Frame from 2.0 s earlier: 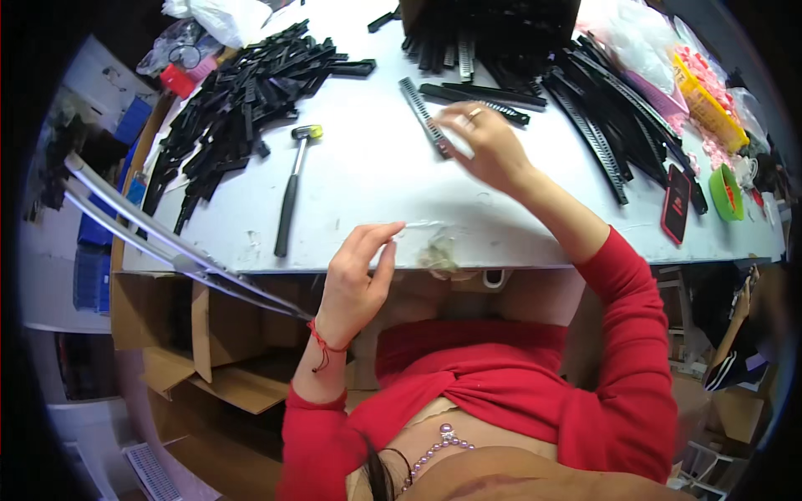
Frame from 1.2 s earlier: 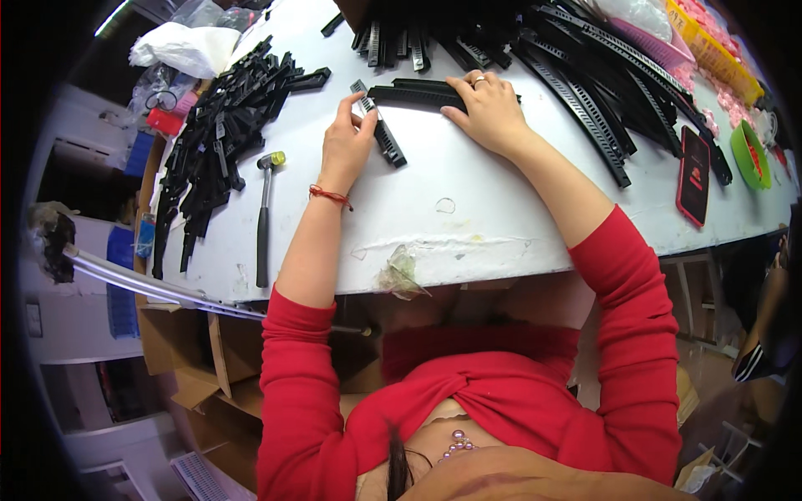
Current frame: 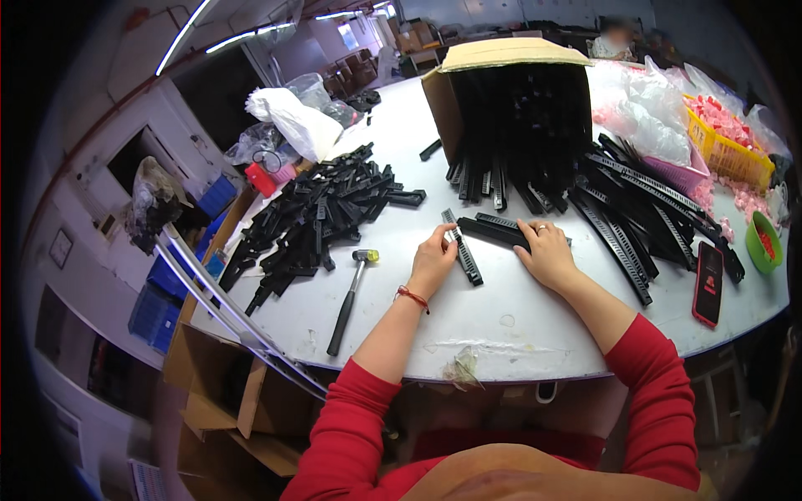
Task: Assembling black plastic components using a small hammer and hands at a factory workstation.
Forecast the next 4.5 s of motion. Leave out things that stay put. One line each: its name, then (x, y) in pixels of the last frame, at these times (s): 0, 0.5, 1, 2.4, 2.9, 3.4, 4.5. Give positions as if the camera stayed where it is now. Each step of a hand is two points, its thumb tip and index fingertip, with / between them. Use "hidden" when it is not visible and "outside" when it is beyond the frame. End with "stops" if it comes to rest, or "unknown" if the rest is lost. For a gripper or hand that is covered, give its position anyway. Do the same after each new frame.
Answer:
left hand: (454, 243)/(454, 228) (453, 243)/(453, 228) (454, 244)/(454, 229) (454, 244)/(455, 229) (456, 245)/(457, 230) (453, 243)/(459, 227) (458, 251)/(471, 227)

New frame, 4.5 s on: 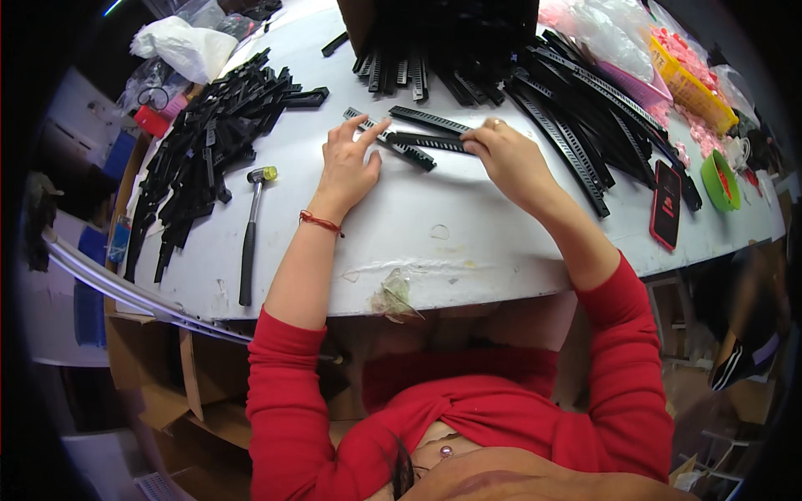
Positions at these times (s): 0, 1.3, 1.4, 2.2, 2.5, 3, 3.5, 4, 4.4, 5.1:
long black slotted plastic strip: (391, 140) (440, 194) (444, 193) (445, 192) (445, 202) (446, 207) stops
long black slotted plastic strip: (445, 144) (472, 140) stops
short black plastic end piece: hidden hidden hidden hidden hidden (331, 162) (345, 226) (337, 220) (337, 219) (335, 238)
left hand: (372, 153)/(386, 124) (229, 172)/(213, 146) (228, 173)/(215, 147) (325, 129)/(322, 110) (331, 143)/(334, 136) (348, 167)/(331, 168) (345, 222)/(350, 202) (335, 224)/(338, 208) (341, 224)/(343, 208) (338, 238)/(338, 223)
right hand: (468, 143)/(469, 140) (450, 196)/(446, 182) (449, 197)/(445, 184) (436, 198)/(434, 184) (433, 207)/(429, 194) (434, 212)/(431, 199) (432, 213)/(427, 200) (432, 214)/(427, 199) (419, 220)/(415, 202) (413, 220)/(409, 208)

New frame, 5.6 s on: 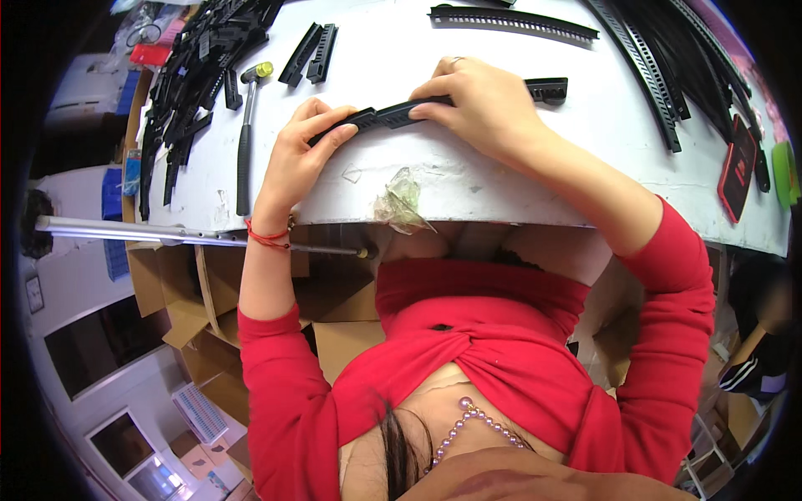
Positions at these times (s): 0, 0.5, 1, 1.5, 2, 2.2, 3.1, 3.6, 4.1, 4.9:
small hammer with yellow tip: (247, 132) (242, 137) (294, 175) (221, 143) (241, 127) (235, 142) (236, 148) stops
long black slotted plastic strip: (470, 99) (466, 103) (473, 101) (481, 100) (693, 52) hidden hidden hidden hidden hidden
long black slotted plastic strip: (515, 21) (515, 21) (515, 21) (515, 21) (515, 21) (515, 21) (435, 70) (451, 69) (463, 107) (467, 148)
short black plastic end piece: (322, 53) (322, 53) (322, 53) (322, 53) (322, 53) (322, 53) (322, 53) (340, 41) (318, 141) (326, 161)
left hand: (349, 128)/(351, 109) (252, 146)/(228, 140) (273, 233)/(267, 191) (237, 213)/(212, 176) (249, 163)/(233, 143) (249, 170)/(230, 151) (313, 84)/(298, 61) (348, 42)/(324, 45) (324, 140)/(318, 113) (338, 160)/(332, 147)
right hand: (417, 112)/(419, 99) (386, 125)/(391, 107) (385, 123)/(388, 103) (390, 121)/(394, 99) (646, 3)/outside outside (499, 65)/(493, 60) (431, 68)/(433, 49) (429, 121)/(420, 96) (421, 156)/(408, 133)

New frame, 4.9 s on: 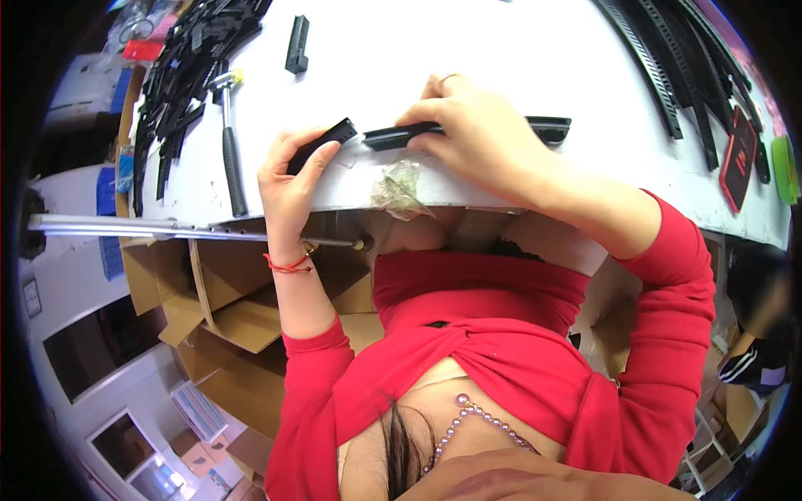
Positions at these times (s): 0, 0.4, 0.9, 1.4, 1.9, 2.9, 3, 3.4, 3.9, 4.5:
small hammer with yellow tip: (229, 135) (229, 135) (229, 135) (229, 135) (229, 135) (281, 172) (260, 173) (213, 178) (241, 119) (240, 126)
long black slotted plastic strip: (467, 132) (464, 115) (465, 116) (466, 115) (465, 114) (458, 95) (455, 98) (448, 100) outside hidden
short black plastic end piece: (321, 145) (327, 148) (329, 141) (328, 143) (328, 141) (320, 114) (320, 116) (317, 126) outside hidden
left hand: (333, 146)/(327, 132) (338, 149)/(333, 134) (326, 140)/(317, 120) (333, 146)/(330, 128) (339, 142)/(344, 122) (269, 240)/(245, 198) (257, 247)/(231, 206) (260, 244)/(232, 205) (250, 163)/(232, 141) (257, 152)/(233, 141)
right hand: (419, 140)/(406, 116) (415, 122)/(413, 109) (414, 125)/(412, 111) (414, 125)/(414, 110) (390, 131)/(392, 112) (360, 114)/(372, 92) (360, 116)/(371, 92) (359, 118)/(367, 90) outside outside

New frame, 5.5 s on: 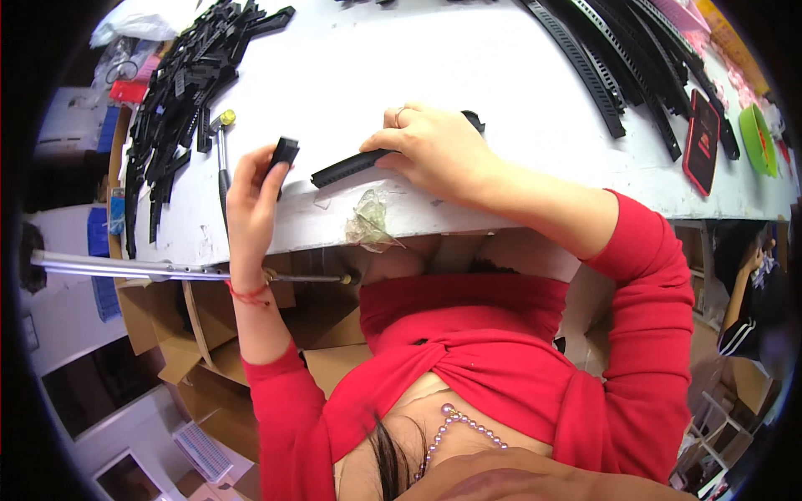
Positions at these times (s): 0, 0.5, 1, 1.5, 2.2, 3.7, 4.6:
small hammer with yellow tip: (223, 173) (223, 173) (223, 173) (223, 173) (223, 173) (223, 173) (242, 237)
long black slotted plastic strip: (399, 149) (392, 172) (397, 166) (398, 166) (397, 162) (398, 165) (389, 149)
short black plastic end piece: (279, 165) (282, 201) (285, 208) (284, 204) (296, 217) (292, 208) (283, 182)
left hand: (281, 165)/(279, 150) (291, 201)/(283, 185) (290, 210)/(287, 194) (293, 214)/(290, 197) (302, 221)/(298, 201) (301, 210)/(302, 190) (245, 285)/(224, 249)
right hand: (382, 159)/(371, 147) (377, 193)/(368, 172) (380, 170)/(374, 157) (380, 172)/(374, 159) (348, 185)/(345, 169) (330, 195)/(331, 175) (311, 175)/(313, 150)

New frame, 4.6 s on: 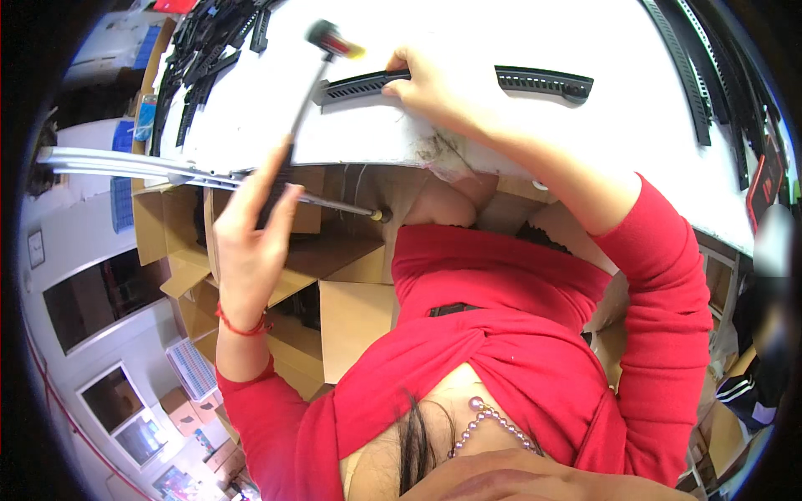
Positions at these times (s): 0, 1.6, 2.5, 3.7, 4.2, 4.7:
small hammer with yellow tip: (294, 132) (289, 57) stops
long black slotted plastic strip: hidden hidden (535, 66) (501, 116) (505, 123) (501, 107)
short black plastic end piece: hidden hidden (378, 76) (373, 78) (378, 99) (350, 107)
left hand: (282, 190)/(268, 143) (274, 14)/outside (388, 81)/(392, 58) (406, 125)/(407, 89) (377, 117)/(383, 92) (351, 114)/(358, 92)
right hand: (386, 86)/(392, 62) outside (510, 67)/(518, 44) (462, 118)/(462, 97) (463, 132)/(453, 108) (452, 107)/(451, 89)

